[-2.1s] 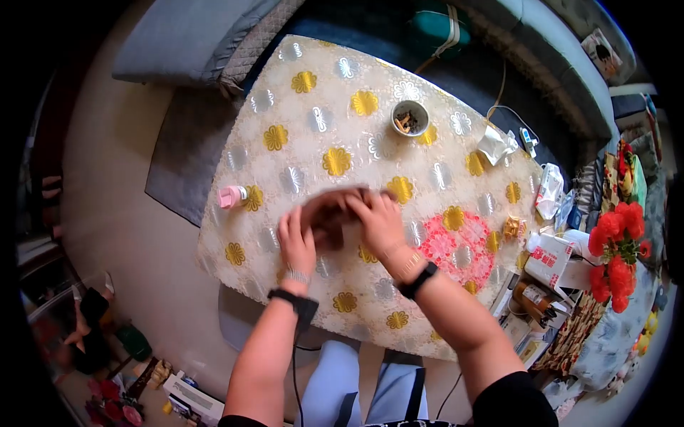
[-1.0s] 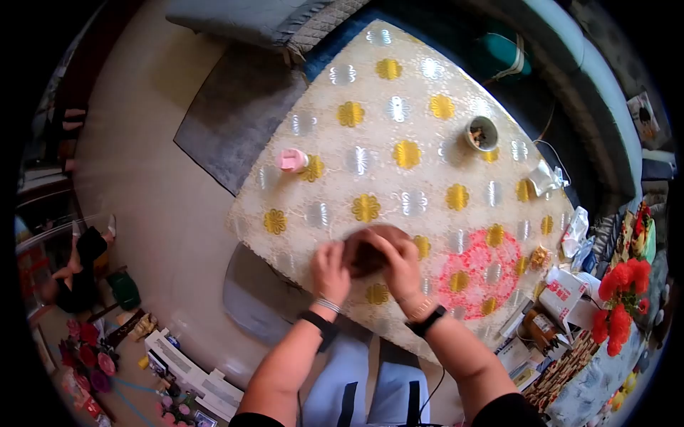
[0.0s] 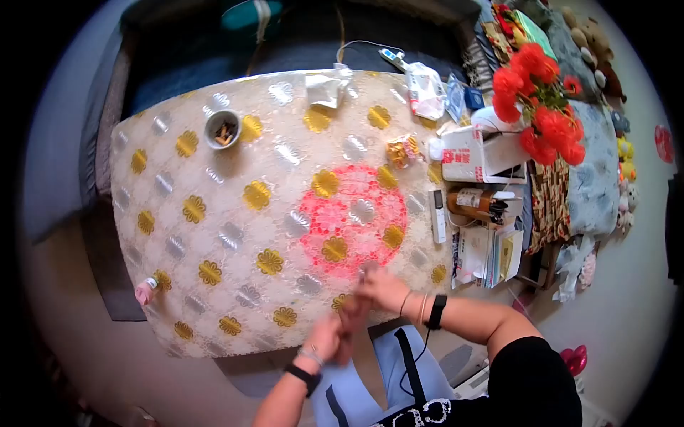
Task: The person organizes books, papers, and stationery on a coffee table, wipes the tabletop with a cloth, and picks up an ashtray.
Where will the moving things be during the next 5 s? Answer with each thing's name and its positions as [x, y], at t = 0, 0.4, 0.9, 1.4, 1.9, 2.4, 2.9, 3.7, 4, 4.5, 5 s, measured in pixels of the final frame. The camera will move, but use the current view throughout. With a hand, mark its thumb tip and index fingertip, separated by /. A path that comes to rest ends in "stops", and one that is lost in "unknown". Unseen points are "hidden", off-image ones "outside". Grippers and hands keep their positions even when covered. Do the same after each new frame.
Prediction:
brown cloth: [351, 316] [367, 243] [387, 217] [443, 257] [404, 301] [315, 302] [307, 322] outside outside outside outside
white ashtray cup: [222, 129] [222, 129] [222, 129] [222, 129] [222, 129] [222, 129] [223, 146] [500, 401] outside outside outside
left hand: [334, 331]/[342, 324] [352, 260]/[363, 233] [364, 237]/[368, 213] [431, 271]/[435, 253] [395, 317]/[393, 301] [320, 347]/[306, 330] [313, 363]/[300, 347] outside outside outside outside
right hand: [369, 298]/[359, 290] [379, 250]/[375, 238] [405, 225]/[398, 214] [453, 273]/[452, 257] [425, 302]/[412, 290] [257, 144]/[257, 142] [238, 149]/[240, 150] [509, 388]/[501, 379] [503, 417]/[497, 414] outside outside

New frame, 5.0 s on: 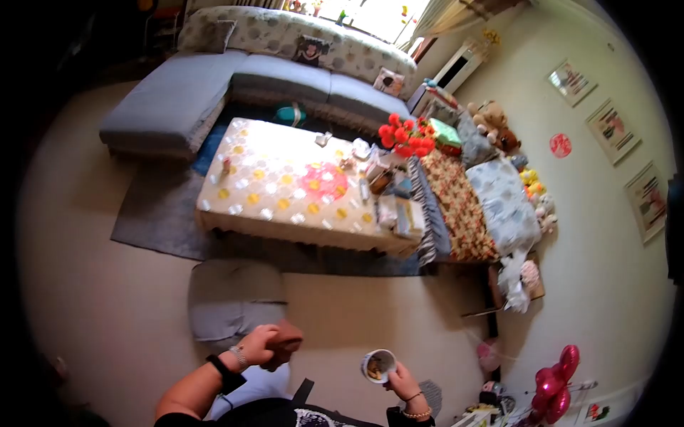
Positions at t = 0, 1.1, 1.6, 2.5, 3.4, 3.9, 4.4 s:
brown cloth: [283, 344] [92, 364] [66, 377] hidden hidden hidden hidden
white ashtray cup: [378, 366] [129, 426] outside hidden hidden hidden hidden
left hand: [271, 350]/[282, 338] [85, 356]/[99, 348] [64, 370]/[75, 376] [27, 235]/[30, 240] unknown
right hand: [387, 372]/[380, 368] outside outside unknown

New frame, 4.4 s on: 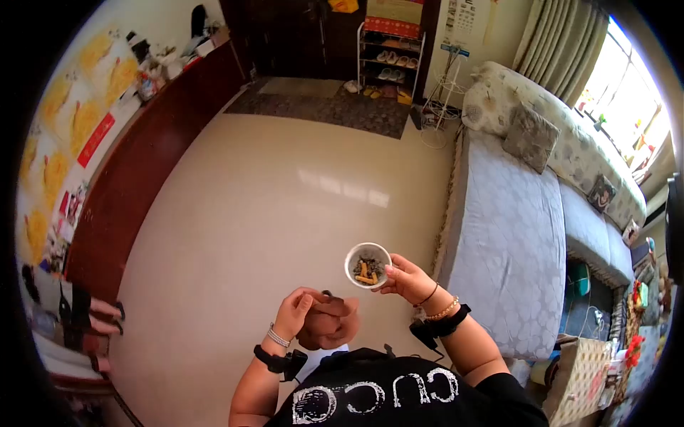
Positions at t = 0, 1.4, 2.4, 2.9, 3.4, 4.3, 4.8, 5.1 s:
brown cloth: [329, 323] [346, 57] [391, 32] [399, 39] [398, 59] [400, 73] stops
white ashtray cup: [369, 266] [398, 58] [421, 61] [431, 77] [435, 101] [429, 117] [428, 120] [427, 123]
left hand: [310, 295]/[319, 296] [340, 48]/[343, 56] [389, 26]/[387, 31] [399, 35]/[396, 39] [398, 51]/[395, 55] [402, 61]/[399, 65] stops
right hand: [387, 266]/[377, 260] [404, 57]/[401, 61] [422, 59]/[422, 64] [431, 74]/[432, 80] [434, 98]/[436, 105] [426, 114]/[430, 120] [427, 117]/[429, 123] [425, 120]/[428, 126]

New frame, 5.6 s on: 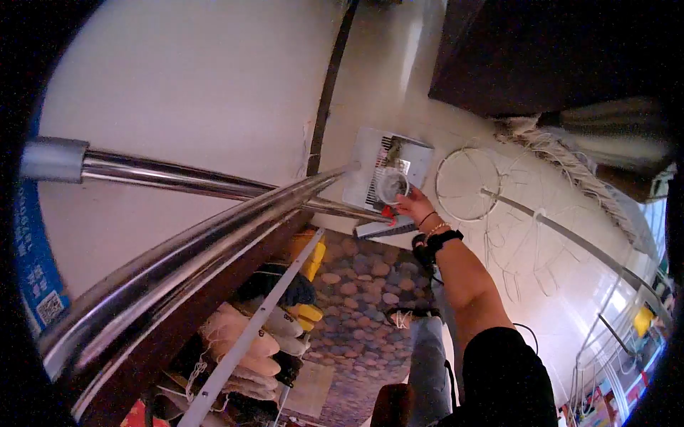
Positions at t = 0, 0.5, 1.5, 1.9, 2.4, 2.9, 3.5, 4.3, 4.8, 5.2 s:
brown cloth: [393, 406] outside outside hidden hidden hidden hidden hidden hidden hidden
white ashtray cup: [392, 188] [407, 231] hidden hidden hidden hidden hidden hidden hidden hidden
left hand: [299, 415]/[314, 405] outside unknown
right hand: [397, 196]/[401, 188] [427, 251]/[411, 235] unknown

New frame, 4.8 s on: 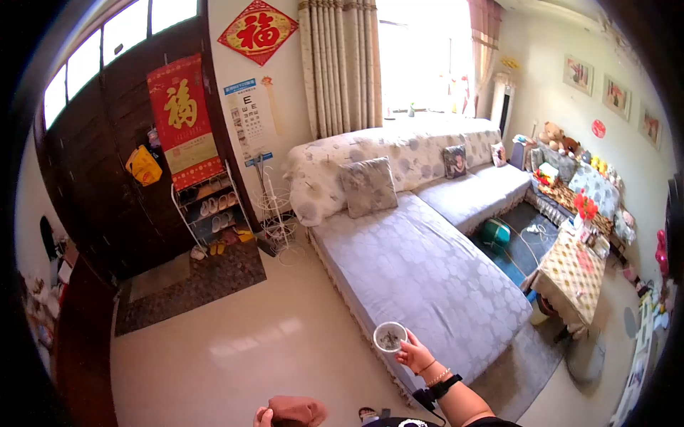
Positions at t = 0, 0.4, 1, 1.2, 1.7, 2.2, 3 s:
brown cloth: [296, 411] outside outside outside outside outside [587, 354]
white ashtray cup: [390, 338] [397, 394] [510, 371] [538, 364] [540, 393] [583, 378] [610, 338]
left hand: [268, 408]/[279, 412] outside outside outside outside outside [584, 346]/[583, 349]
right hand: [401, 344]/[403, 330] [413, 399]/[412, 382] [522, 373]/[513, 362] [546, 366]/[540, 358] [550, 394]/[544, 386] [591, 380]/[585, 372] [614, 341]/[612, 338]

